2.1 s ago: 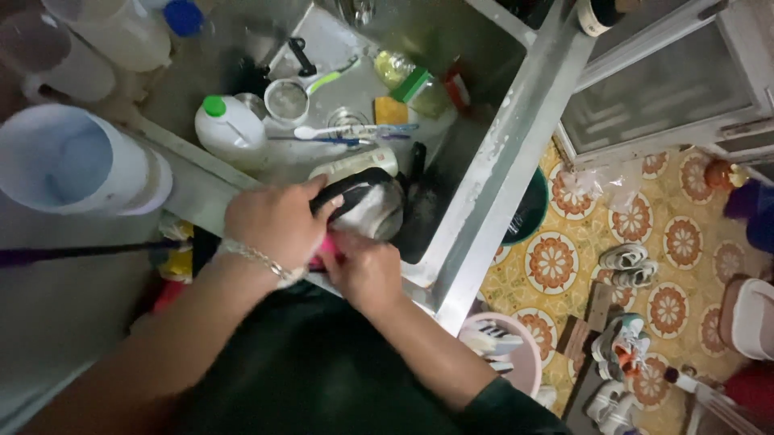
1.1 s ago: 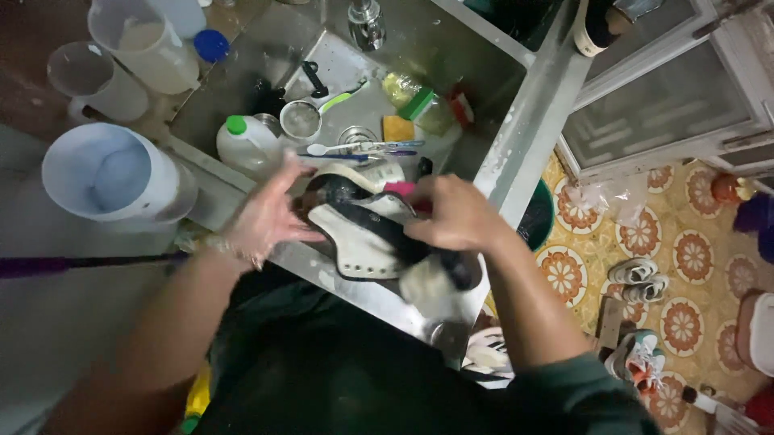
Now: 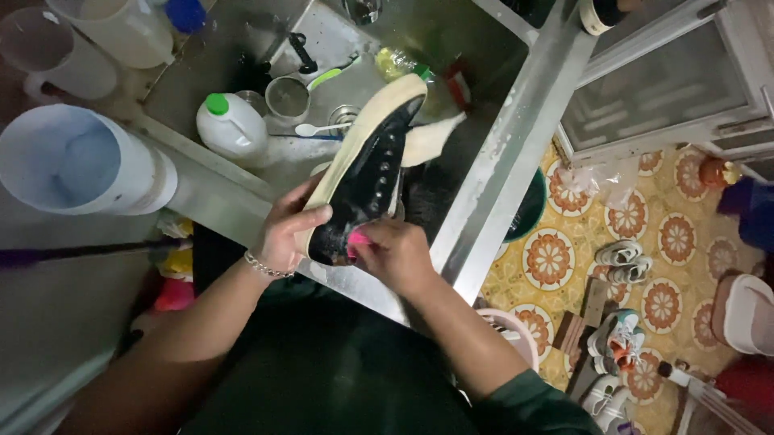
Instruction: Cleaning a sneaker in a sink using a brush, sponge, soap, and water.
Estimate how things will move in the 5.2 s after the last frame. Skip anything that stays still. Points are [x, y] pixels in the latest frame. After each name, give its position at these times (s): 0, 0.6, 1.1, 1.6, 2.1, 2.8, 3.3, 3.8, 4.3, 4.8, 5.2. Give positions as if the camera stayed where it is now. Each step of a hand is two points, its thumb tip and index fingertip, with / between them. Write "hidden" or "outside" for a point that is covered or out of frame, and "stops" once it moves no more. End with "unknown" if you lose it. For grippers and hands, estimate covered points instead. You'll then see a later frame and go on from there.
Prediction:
black sneaker with cream sole: [365, 173] [364, 174] [367, 179] [370, 183] [363, 175] [366, 188] [368, 180] [362, 159] [369, 140] [360, 133] [355, 117]
pink scrub brush: [359, 243] [351, 247] [399, 210] [375, 228] [349, 247] [363, 255] [390, 254] [425, 171] [423, 163] [422, 155] [422, 155]
left hand: [346, 212]/[347, 171] [335, 215]/[338, 175] [342, 215]/[344, 173] [333, 221]/[340, 177] [322, 214]/[332, 176] [330, 223]/[334, 178] [335, 211]/[332, 173] [303, 190]/[319, 182] [273, 19]/outside outside [334, 101]/[322, 106]
right hand: [349, 240]/[354, 241] [344, 242]/[348, 246] [390, 204]/[399, 211] [383, 230]/[390, 230] [347, 249]/[351, 245] [350, 259]/[369, 271] [386, 221]/[379, 235] [407, 142]/[399, 147] [394, 109]/[396, 104] [380, 106]/[385, 104] [367, 96]/[378, 99]

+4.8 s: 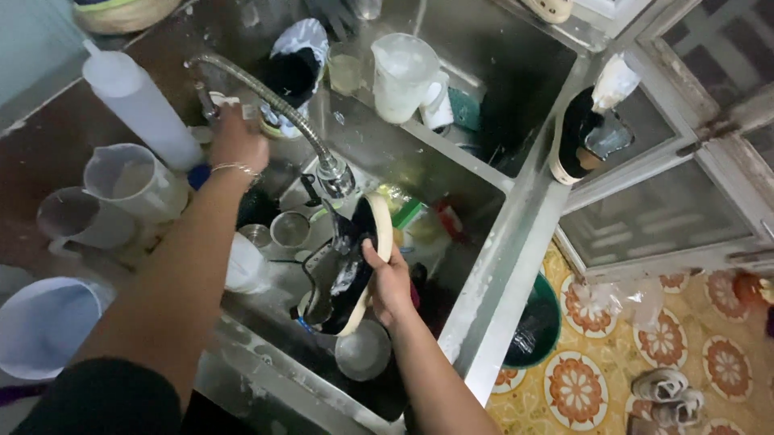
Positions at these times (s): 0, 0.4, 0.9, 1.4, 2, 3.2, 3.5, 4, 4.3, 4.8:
black sneaker with cream sole: [351, 266] [343, 256] [355, 226] [357, 223] [362, 230] [400, 201] [370, 251] [348, 259] [363, 230] [378, 214]
left hand: [256, 135]/[227, 100] [320, 246]/[314, 245] [344, 221]/[328, 210] [358, 212]/[344, 211] [365, 211]/[356, 233] [367, 208]/[363, 210] [370, 281]/[363, 263] [317, 256]/[341, 231] [341, 219]/[343, 222] [346, 197]/[339, 207]
right hand: [369, 244]/[377, 239] [354, 239]/[368, 237] [353, 233]/[385, 200] [358, 223]/[386, 205] [370, 215]/[383, 217] [375, 233]/[442, 204] [396, 214]/[369, 231] [372, 212]/[371, 223] [393, 207]/[388, 211] [409, 199]/[403, 200]

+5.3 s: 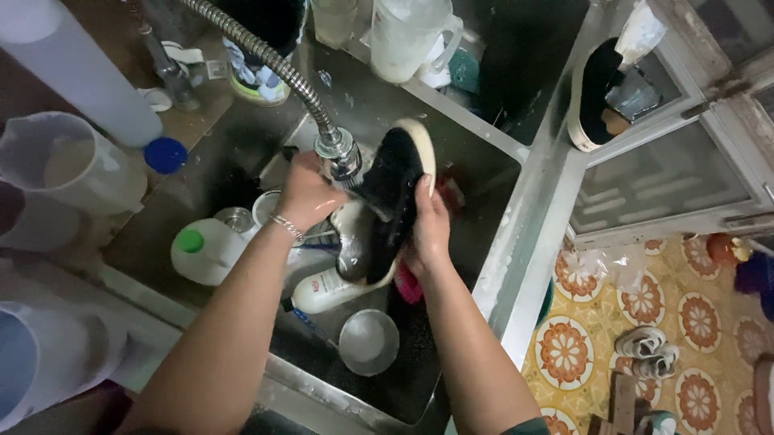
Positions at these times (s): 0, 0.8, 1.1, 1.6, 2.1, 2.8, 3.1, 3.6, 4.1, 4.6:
black sneaker with cream sole: [383, 203] [348, 266] [350, 265] [371, 227] [372, 228] [374, 218] [424, 194] [419, 193] [404, 196] [404, 200]
left hand: [347, 183]/[344, 185] [332, 195]/[321, 196] [330, 190]/[327, 192] [358, 213]/[352, 203] [332, 201]/[328, 221] [331, 200]/[328, 213] [343, 205]/[345, 212] [364, 193]/[362, 203] [340, 201]/[346, 195] [341, 197]/[346, 195]
right hand: [422, 170]/[406, 179] [358, 217]/[376, 206] [348, 189]/[371, 204] [396, 167]/[408, 196] [425, 170]/[418, 191] [426, 185]/[418, 187] [421, 217]/[419, 210] [457, 202]/[455, 203] [455, 196]/[461, 184] [455, 193]/[463, 184]

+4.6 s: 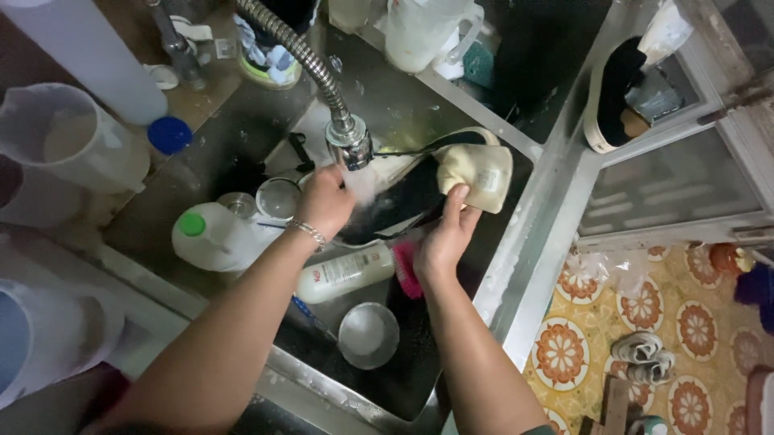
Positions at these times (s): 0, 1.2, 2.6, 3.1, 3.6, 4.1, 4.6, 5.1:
black sneaker with cream sole: [414, 193] [435, 180] [404, 189] [385, 183] [398, 183] [414, 184] [409, 187] [382, 239]
left hand: [349, 188]/[354, 185] [351, 198]/[351, 189] [381, 208]/[321, 147] [368, 195]/[302, 116] [338, 191]/[318, 125] [336, 182]/[339, 172] [338, 175]/[342, 180] [350, 191]/[354, 191]
right hand: [467, 189]/[475, 180] [475, 200]/[488, 201] [414, 194]/[408, 192] [411, 186]/[387, 182] [424, 175]/[405, 173] [439, 182]/[437, 197] [434, 182]/[457, 193] [371, 281]/[414, 239]

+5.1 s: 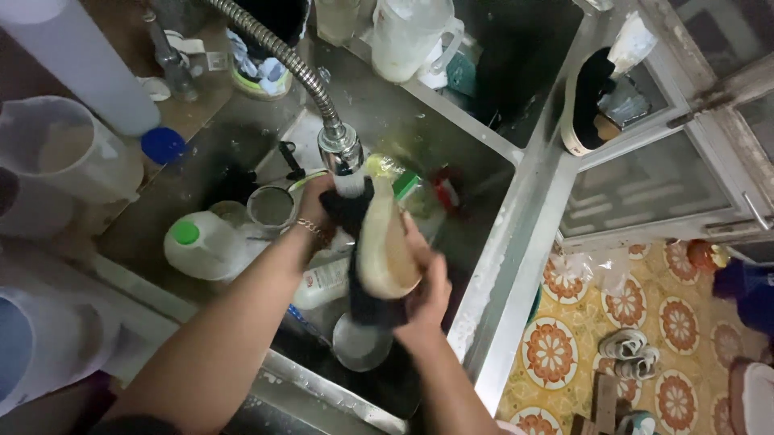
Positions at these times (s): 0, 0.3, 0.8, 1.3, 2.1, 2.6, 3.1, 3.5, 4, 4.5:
black sneaker with cream sole: [375, 242] [360, 253] [364, 229] [352, 272] [339, 263] [347, 249] [350, 245] [346, 240] [349, 234] [344, 245]
left hand: [343, 197]/[347, 197] [353, 192]/[353, 194] [327, 238]/[338, 202] [359, 188]/[348, 194] [337, 181]/[337, 184] [350, 197]/[350, 171] [357, 206]/[353, 185] [338, 208]/[346, 199] [360, 216]/[338, 144] [354, 209]/[347, 174]
right hand: [367, 281]/[407, 239] [359, 315]/[356, 297] [393, 213]/[406, 208] [384, 197]/[382, 213] [367, 243]/[366, 226] [379, 234]/[372, 212] [380, 235]/[377, 205] [386, 238]/[383, 188] [378, 243]/[382, 184] [366, 245]/[364, 207]

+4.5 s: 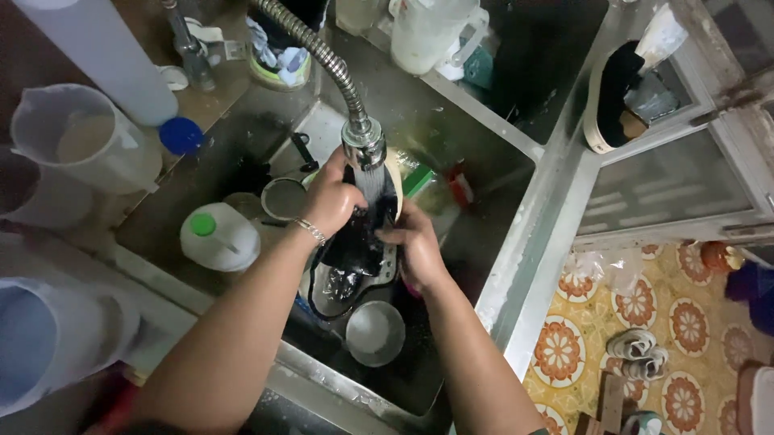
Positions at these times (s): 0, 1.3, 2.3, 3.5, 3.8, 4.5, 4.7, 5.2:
black sneaker with cream sole: [358, 239] [398, 201] [417, 221] [430, 174] [383, 172] stops
left hand: [370, 204]/[363, 167] [386, 191]/[385, 184] [381, 191]/[374, 183] [356, 194]/[367, 195] [355, 171]/[363, 170] [355, 155]/[361, 156] stops
right hand: [380, 240]/[379, 201] [396, 195]/[419, 187] [439, 225]/[452, 201] [428, 178]/[429, 190] [399, 183]/[401, 199] [345, 214]/[342, 213] [332, 213]/[331, 208] [381, 219]/[383, 205]

